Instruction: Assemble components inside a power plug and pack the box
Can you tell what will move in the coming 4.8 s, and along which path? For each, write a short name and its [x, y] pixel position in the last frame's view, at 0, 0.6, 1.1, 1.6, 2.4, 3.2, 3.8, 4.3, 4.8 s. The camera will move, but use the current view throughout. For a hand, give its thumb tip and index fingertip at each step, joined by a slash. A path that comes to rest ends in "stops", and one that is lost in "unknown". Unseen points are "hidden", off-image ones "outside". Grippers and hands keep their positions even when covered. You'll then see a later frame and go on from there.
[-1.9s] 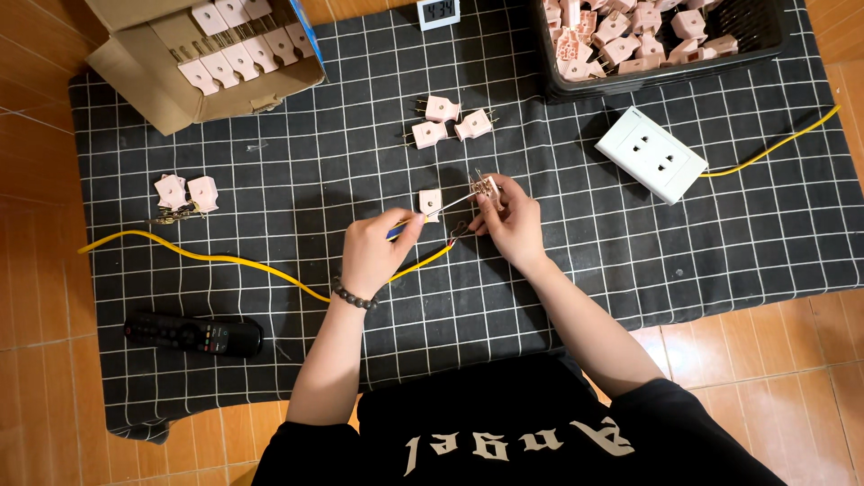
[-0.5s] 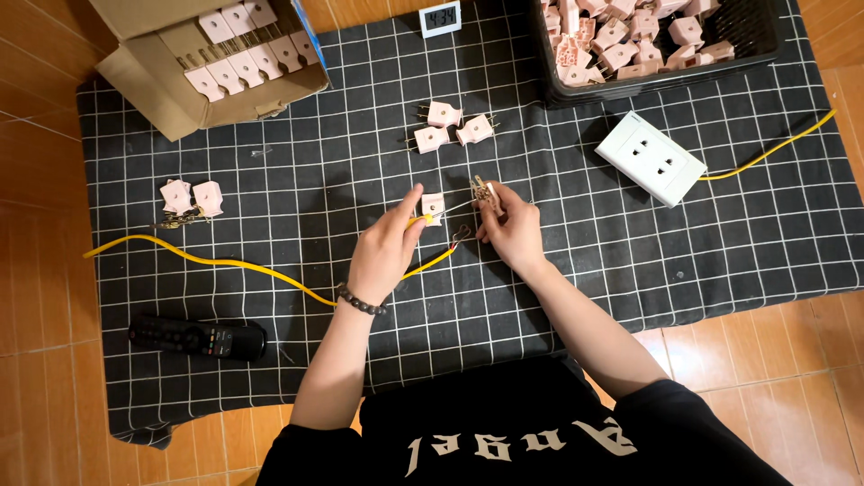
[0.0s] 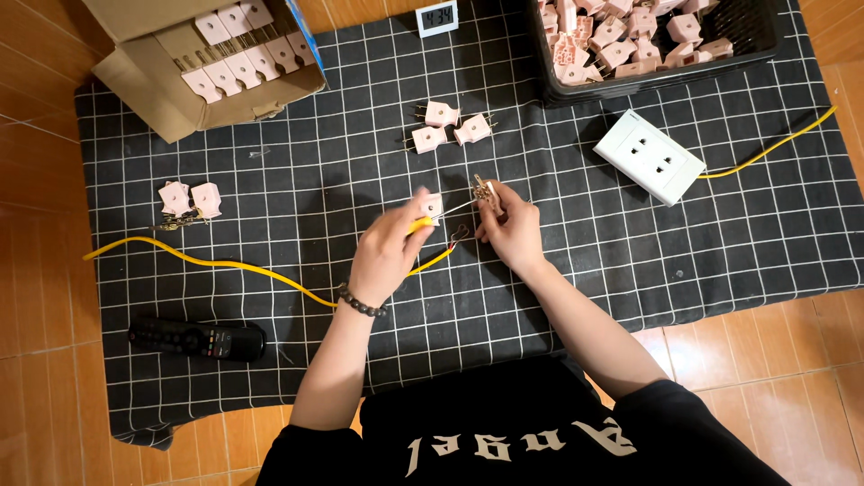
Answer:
yellow and blue screwdriver: [429, 220] [430, 216] [366, 194] [375, 205] [375, 205] [375, 204] [414, 211] [426, 225] [430, 221]
pink plug body with prongs: [487, 194] [487, 195] [495, 189] [492, 192] [455, 213] [527, 162] [494, 183] [484, 188] [483, 191]
pink plug cover: [431, 205] [431, 205] [431, 205] [434, 208] [452, 212] [527, 162] [493, 181] [482, 187] [477, 192]
left hand: [429, 225]/[427, 191] [426, 225]/[439, 203] [362, 198]/[359, 186] [439, 229]/[443, 197] [464, 228]/[451, 199] [368, 217]/[357, 188] [414, 220]/[411, 207] [428, 228]/[429, 220] [425, 227]/[425, 223]
right hand: [484, 203]/[485, 182] [483, 203]/[483, 182] [490, 189]/[486, 177] [500, 185]/[482, 173] [466, 210]/[446, 189] [527, 164]/[516, 159] [490, 191]/[484, 187] [476, 196]/[477, 192] [471, 203]/[479, 189]

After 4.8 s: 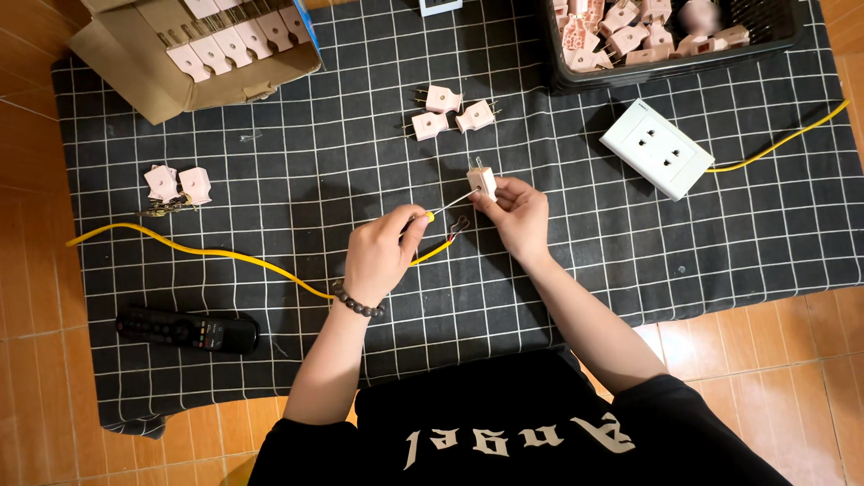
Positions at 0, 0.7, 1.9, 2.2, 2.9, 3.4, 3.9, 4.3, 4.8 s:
yellow and blue screwdriver: [429, 215] [426, 216] [426, 210] [428, 209] [434, 210] [396, 203] stops
pink plug body with prongs: [483, 182] [482, 182] [484, 181] [486, 181] [490, 182] [467, 193] [295, 115] outside outside
pink plug cover: [478, 184] [477, 183] [478, 182] [481, 182] [485, 183] [465, 192] [296, 115] hidden hidden
left hand: [424, 220]/[424, 216] [434, 224]/[430, 207] [428, 218]/[425, 198] [422, 215]/[420, 186] [426, 221]/[448, 210] [434, 210]/[427, 183] [309, 125]/[291, 112] [255, 5]/outside [263, 7]/outside
right hand: [471, 194]/[480, 180] [471, 194]/[480, 178] [473, 191]/[484, 175] [474, 191]/[486, 173] [477, 193]/[489, 175] [453, 209]/[462, 179] [457, 214]/[460, 181] [456, 210]/[449, 203] [455, 211]/[448, 207]

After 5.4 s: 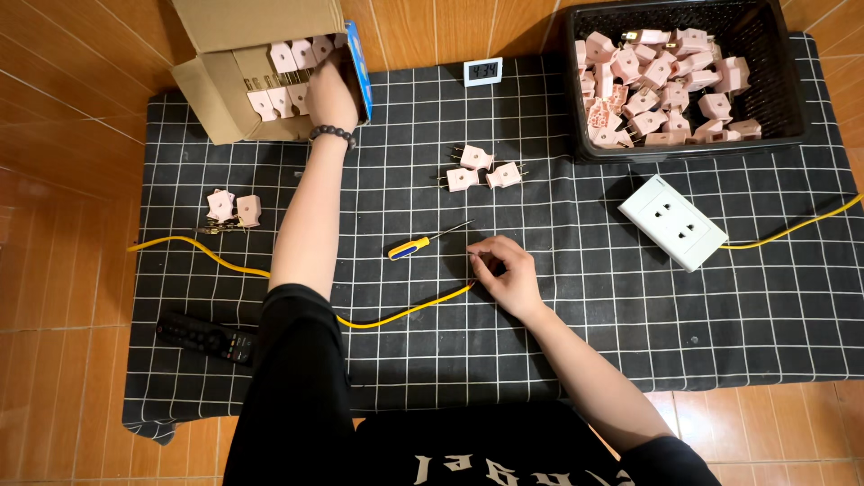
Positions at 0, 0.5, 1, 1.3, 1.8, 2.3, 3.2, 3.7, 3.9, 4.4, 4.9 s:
yellow and blue screwdriver: [423, 242] [423, 242] [423, 242] [423, 242] [423, 242] [423, 242] [415, 246] [454, 242] [452, 246] [458, 250] [447, 239]
second pink plug body: [462, 178] [462, 178] [462, 178] [462, 178] [461, 192] [500, 246] [523, 223] [517, 221] [510, 220] stops
open cardboard box: [271, 68] [274, 78] [282, 82] [280, 97] stops
left hand: [325, 75]/[342, 64] [331, 130]/[336, 120] [340, 130]/[342, 118] [363, 139]/[372, 121] [456, 199]/[463, 175] [447, 280]/[454, 256] [408, 266]/[414, 240] [457, 249]/[459, 231] [454, 252]/[458, 235] [456, 256]/[462, 246] [441, 243]/[447, 232]
right hand: [473, 255]/[467, 252] [475, 257]/[469, 250] [473, 257]/[469, 251] [473, 256]/[468, 249] [484, 243]/[480, 235] [510, 234]/[491, 224] [533, 226]/[523, 203] [532, 224]/[521, 199] [526, 223]/[514, 202] [524, 225]/[511, 204] [515, 233]/[515, 210]

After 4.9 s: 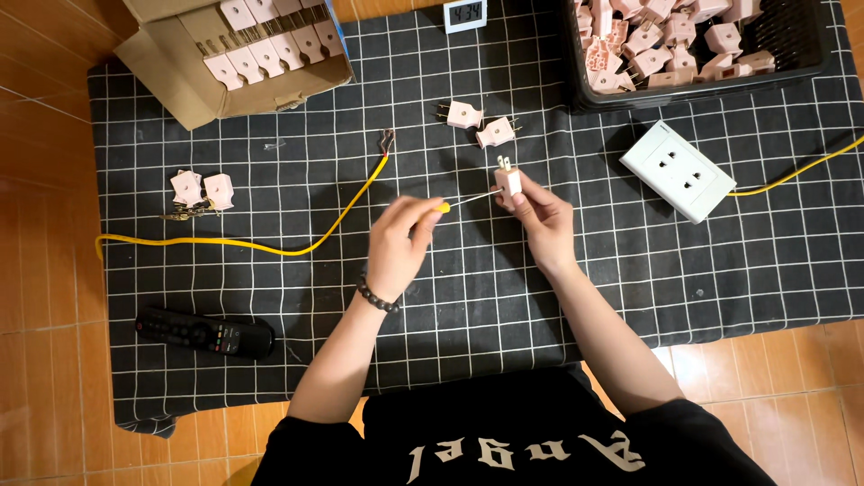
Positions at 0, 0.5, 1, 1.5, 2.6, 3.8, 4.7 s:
yellow and blue screwdriver: [444, 207] [444, 215] [449, 215] [449, 218] [456, 235] [444, 224] [442, 218]
left hand: [437, 211]/[443, 198] [429, 205]/[440, 210] [447, 225]/[446, 192] [448, 224]/[449, 205] [457, 238]/[452, 224] [426, 212]/[437, 213] [431, 215]/[443, 201]

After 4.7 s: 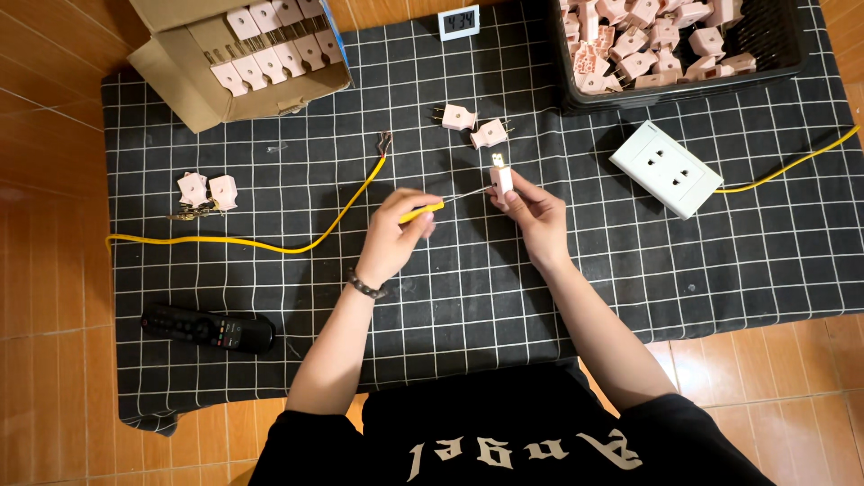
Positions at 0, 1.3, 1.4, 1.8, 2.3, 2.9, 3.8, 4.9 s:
yellow and blue screwdriver: [435, 207] [424, 203] [417, 202] [410, 211] [410, 211] [431, 215] stops
second pink plug body: [502, 181] [500, 183] [503, 182] [467, 215] [489, 200] [508, 188] [503, 191] [501, 189]
left hand: [428, 212]/[439, 198] [417, 201]/[419, 197] [415, 207]/[412, 199] [472, 236]/[467, 201] [443, 214]/[434, 182] [440, 223]/[438, 210] [424, 212]/[433, 206] [423, 207]/[435, 202]
right hand: [506, 192]/[507, 168] [508, 192]/[510, 163] [513, 192]/[509, 164] [476, 222]/[462, 195] [502, 197]/[482, 179] [523, 185]/[503, 164] [512, 192]/[509, 166] [509, 192]/[507, 165]

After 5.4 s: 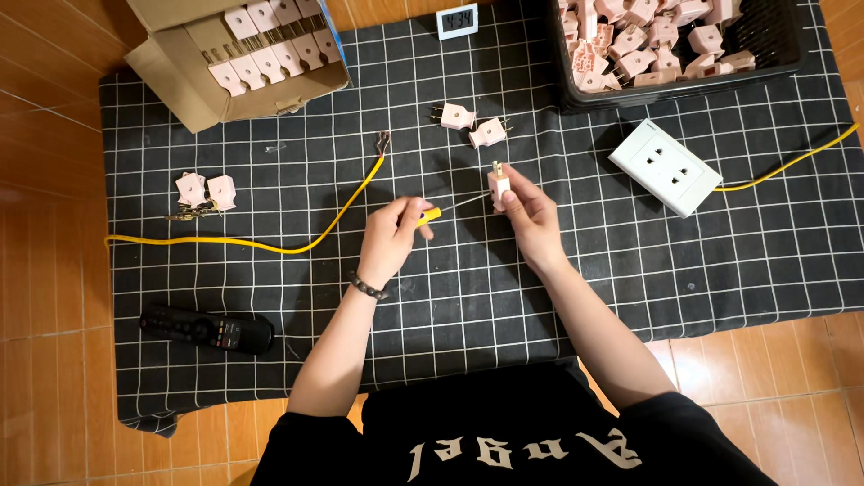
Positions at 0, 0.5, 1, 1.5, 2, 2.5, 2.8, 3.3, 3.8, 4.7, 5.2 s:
yellow and blue screwdriver: [433, 213] [411, 205] [390, 206] [390, 206] [390, 206] [390, 206] [390, 206] [390, 206] [388, 184] [418, 216] [426, 212]
second pink plug body: [499, 189] [502, 184] [484, 197] [472, 232] [514, 182] [550, 176] stops
brass plug pin: hidden hidden hidden [466, 217] [461, 220] [468, 231] [467, 229] [454, 233] stops
brass plug pin: hidden hidden hidden hidden hidden hidden hidden [462, 218] [501, 192] [492, 205] [494, 205]
left hand: [419, 202]/[431, 207] [410, 212]/[411, 199] [461, 228]/[464, 193] [459, 225]/[468, 207] [454, 222]/[460, 217] [458, 231]/[467, 227] [458, 228]/[467, 224] [436, 211]/[444, 206] [374, 190]/[383, 178] [426, 222]/[433, 217] [426, 223]/[433, 199]
right hand: [506, 191]/[505, 165] [510, 187]/[506, 166] [488, 200]/[485, 177] [473, 222]/[455, 209] [509, 182]/[504, 170] [518, 191]/[515, 175] [487, 208]/[477, 195] [475, 231]/[465, 216] [511, 191]/[507, 177] [497, 203]/[495, 192] [494, 203]/[493, 193]

